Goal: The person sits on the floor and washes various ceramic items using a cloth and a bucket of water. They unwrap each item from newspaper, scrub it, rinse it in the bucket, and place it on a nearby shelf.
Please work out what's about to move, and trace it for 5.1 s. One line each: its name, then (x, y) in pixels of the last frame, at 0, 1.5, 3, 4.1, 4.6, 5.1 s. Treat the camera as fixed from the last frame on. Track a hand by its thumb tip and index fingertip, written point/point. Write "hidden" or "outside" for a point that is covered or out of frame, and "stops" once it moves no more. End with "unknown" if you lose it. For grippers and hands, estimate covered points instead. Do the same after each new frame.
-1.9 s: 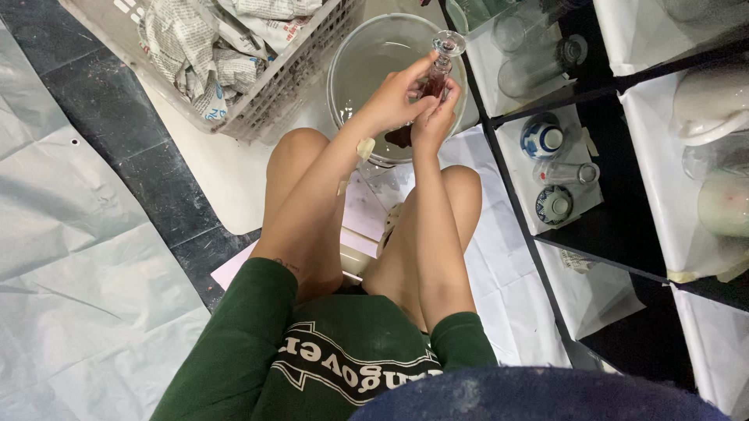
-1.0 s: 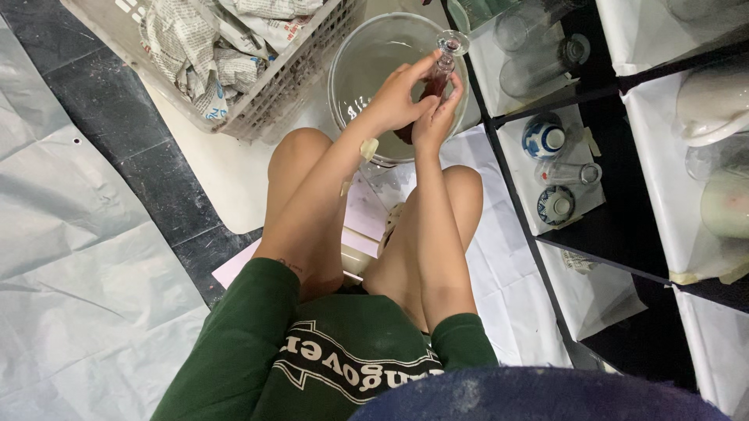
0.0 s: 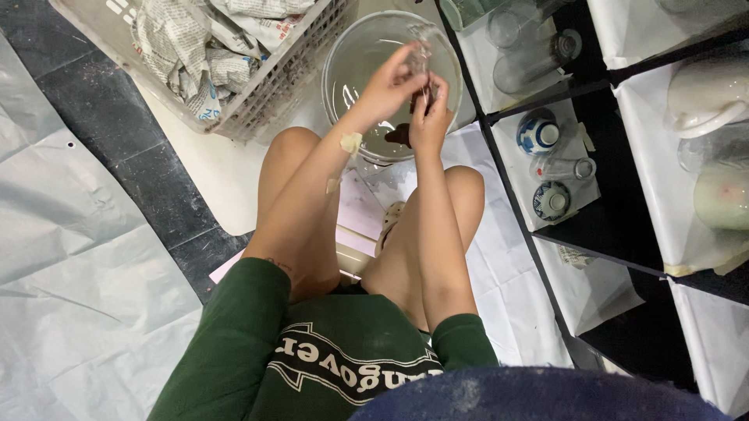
clear stemmed glass: (419, 64) (402, 87) (362, 113) (368, 96) (370, 87) (374, 88)
dark brown cloth: (406, 126) (420, 105) (434, 109) (391, 122) (389, 120) (418, 107)
left hand: (423, 79)/(421, 42) (405, 107)/(400, 90) (373, 117)/(368, 126) (376, 123)/(365, 118) (364, 71)/(372, 74) (364, 79)/(379, 85)
right hand: (423, 94)/(429, 80) (442, 78)/(421, 81) (443, 105)/(457, 101) (389, 144)/(397, 140) (410, 120)/(417, 108) (429, 99)/(435, 89)

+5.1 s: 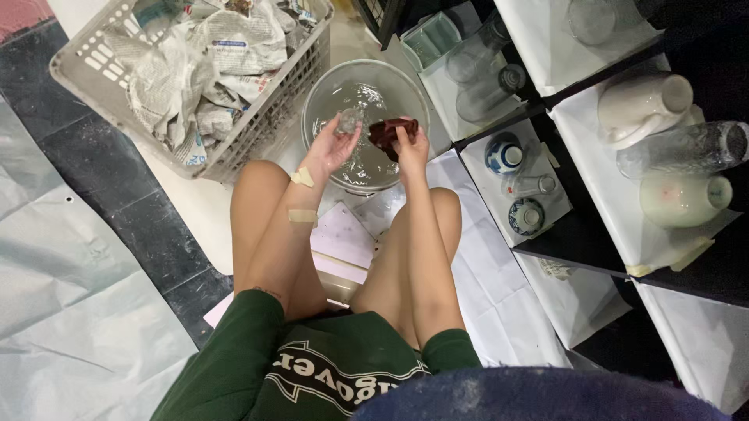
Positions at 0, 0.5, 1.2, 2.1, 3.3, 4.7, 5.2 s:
clear stemmed glass: (348, 122) (348, 131) (356, 129) (360, 120) (367, 112) (383, 110) (384, 110)
dark brown cloth: (390, 136) (359, 159) (370, 163) (365, 152) (365, 144) (373, 147) (373, 146)
left hand: (337, 114)/(352, 119) (342, 119)/(359, 125) (355, 129)/(360, 130) (367, 133)/(368, 119) (374, 133)/(375, 110) (383, 134)/(383, 109) (383, 133)/(389, 111)
right hand: (399, 127)/(404, 118) (359, 138)/(361, 129) (367, 141)/(377, 137) (369, 135)/(371, 120) (374, 127)/(379, 106) (377, 126)/(372, 134) (379, 124)/(375, 132)

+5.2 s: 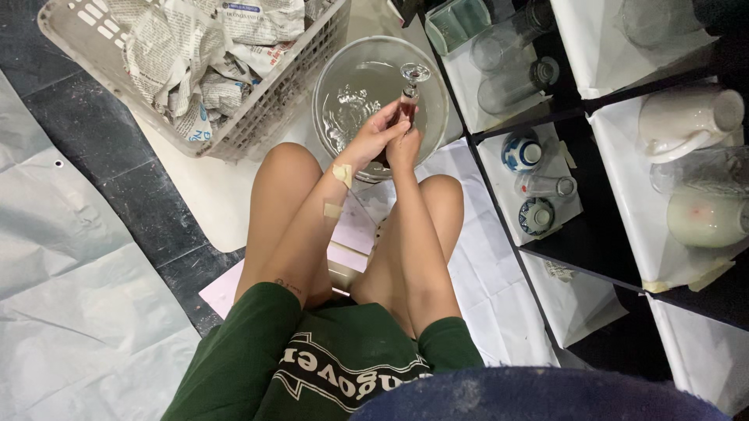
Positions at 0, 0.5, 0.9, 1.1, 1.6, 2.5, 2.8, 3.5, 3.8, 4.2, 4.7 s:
clear stemmed glass: (408, 99) (405, 101) (401, 99) (400, 97) (398, 97) (396, 99) (393, 97) (396, 100) (363, 95) (343, 112) (357, 108)
dark brown cloth: (392, 136) (389, 138) (387, 138) (386, 141) (383, 146) (382, 145) (382, 143) (384, 145) (376, 142) (386, 142) (395, 143)
left hand: (407, 124)/(414, 101) (406, 124)/(412, 102) (402, 122)/(407, 99) (401, 122)/(407, 100) (400, 122)/(405, 101) (399, 124)/(405, 103) (397, 122)/(403, 100) (397, 124)/(405, 102) (372, 108)/(374, 99) (354, 120)/(344, 113) (365, 110)/(349, 103)
right hand: (401, 114)/(395, 120) (400, 116)/(395, 117) (398, 117)/(391, 121) (397, 116)/(391, 132) (395, 119)/(393, 122) (394, 119)/(390, 131) (394, 118)/(389, 128) (394, 123)/(389, 126) (379, 121)/(380, 124) (402, 126)/(405, 118) (412, 135)/(421, 132)

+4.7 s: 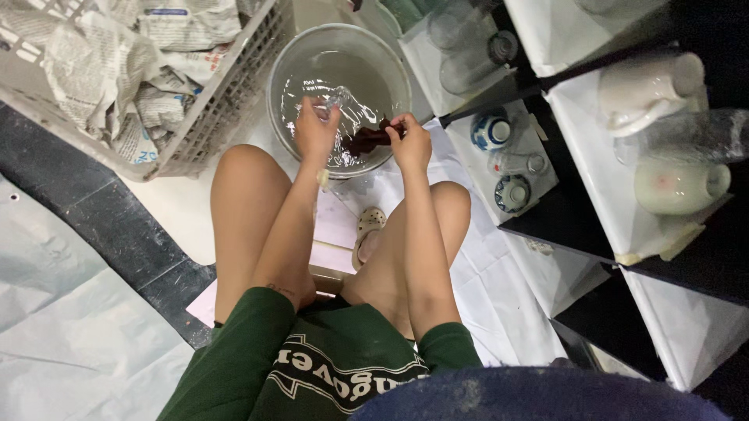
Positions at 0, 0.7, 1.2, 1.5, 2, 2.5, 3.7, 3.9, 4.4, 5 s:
clear stemmed glass: (324, 108) (344, 82) (517, 8) (575, 6) (602, 10) (611, 30) stops
dark brown cloth: (371, 138) (387, 145) (392, 149) (397, 150) (406, 156) (385, 161) (368, 167) (364, 166) (364, 164) (360, 161)
pile of crumpled newspaper: (135, 64) (135, 64) (135, 64) (135, 64) (135, 64) (135, 64) (160, 73) (176, 72) (167, 81) (176, 89)
left hand: (337, 108)/(320, 103) (327, 79)/(333, 91) (494, 31)/(499, 5) (559, 22)/outside (571, 30)/outside (295, 74)/(294, 64) (283, 66)/(289, 38) (253, 105)/(248, 83) (226, 124)/(205, 99) (275, 81)/(259, 72)
right hand: (388, 129)/(396, 124) (398, 152)/(405, 144) (409, 159)/(416, 151) (411, 162)/(418, 154) (403, 160)/(407, 151) (398, 160)/(405, 153) (367, 159)/(372, 152) (365, 159)/(370, 151) stops

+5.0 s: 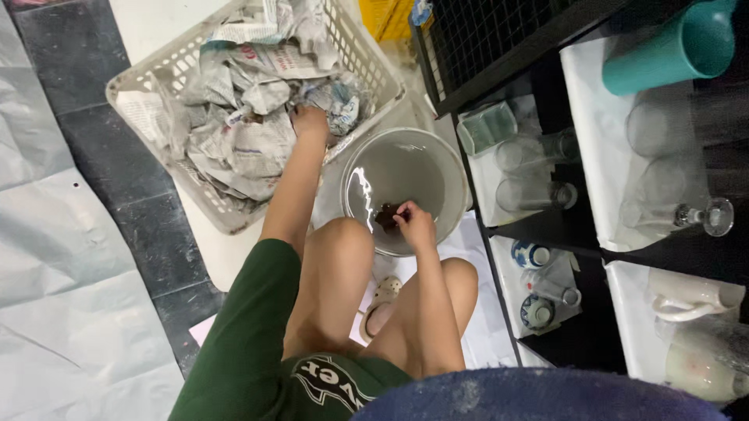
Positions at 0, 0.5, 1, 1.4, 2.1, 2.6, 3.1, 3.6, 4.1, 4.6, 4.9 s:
dark brown cloth: (390, 216) (393, 209) (392, 207) (413, 198) (421, 232) (422, 238) stops
newspaper wrapper with blue print: (334, 105) (334, 105) (335, 89) (317, 44) (428, 183) (433, 203) (437, 199) (428, 190) (430, 203) (419, 210) (418, 205)
pile of crumpled newspaper: (243, 108) (253, 97) (246, 88) (270, 109) stops
left hand: (332, 122)/(319, 110) (325, 121)/(305, 100) (336, 97)/(323, 78) (289, 46)/(280, 44) (410, 187)/(406, 181) (426, 217)/(424, 181) (411, 191)/(415, 181) (384, 172)/(403, 175) (415, 224)/(414, 211) (406, 215)/(408, 205) (405, 199)/(393, 174)
right hand: (396, 213)/(403, 208) (397, 209)/(404, 203) (400, 206)/(407, 201) (444, 191)/(445, 191) (431, 210)/(444, 200) (435, 218)/(450, 207) (450, 211)/(457, 204) (456, 208)/(456, 202) (443, 209)/(449, 203) (432, 209)/(436, 199) (435, 208)/(434, 200)

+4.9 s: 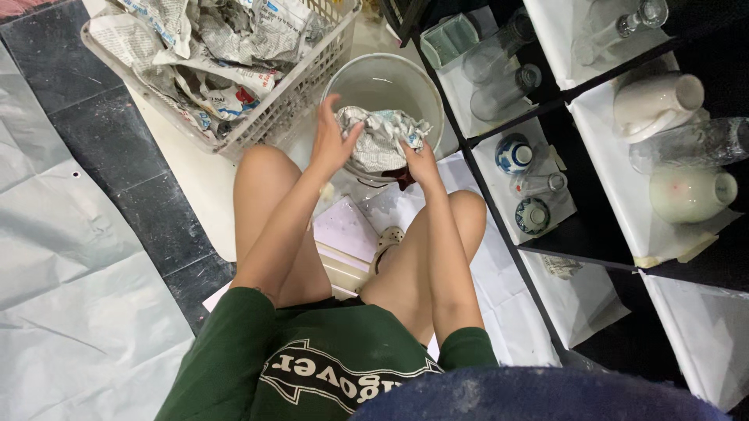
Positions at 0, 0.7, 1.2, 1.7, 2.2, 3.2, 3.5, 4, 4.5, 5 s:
dark brown cloth: (399, 177) (399, 177) (399, 177) (399, 177) (398, 174) (429, 146) (422, 145) (426, 150) (413, 146) (422, 149)
small white ceramic bowl: hidden (394, 111) (372, 125) (301, 75) (186, 68) (178, 57) (338, 76) (362, 125) (370, 138) (398, 100)
newspaper wrapper with blue print: (382, 137) (395, 120) (388, 125) (350, 52) (204, 67) (144, 48) (134, 55) stops
left hand: (360, 124)/(343, 100) (355, 111)/(353, 115) (368, 133)/(369, 132) (286, 82)/(291, 84) (183, 101)/(146, 53) (148, 53)/outside (308, 69)/(318, 35) (352, 115)/(353, 107) (368, 143)/(366, 140) (386, 109)/(394, 105)
right hand: (402, 140)/(402, 134) (407, 138)/(408, 139) (401, 138)/(400, 132) (417, 128)/(410, 126) (401, 157)/(423, 143) (445, 148)/(441, 147) (443, 144)/(436, 147) (450, 140)/(442, 141) (423, 135)/(426, 139) (434, 139)/(437, 138)

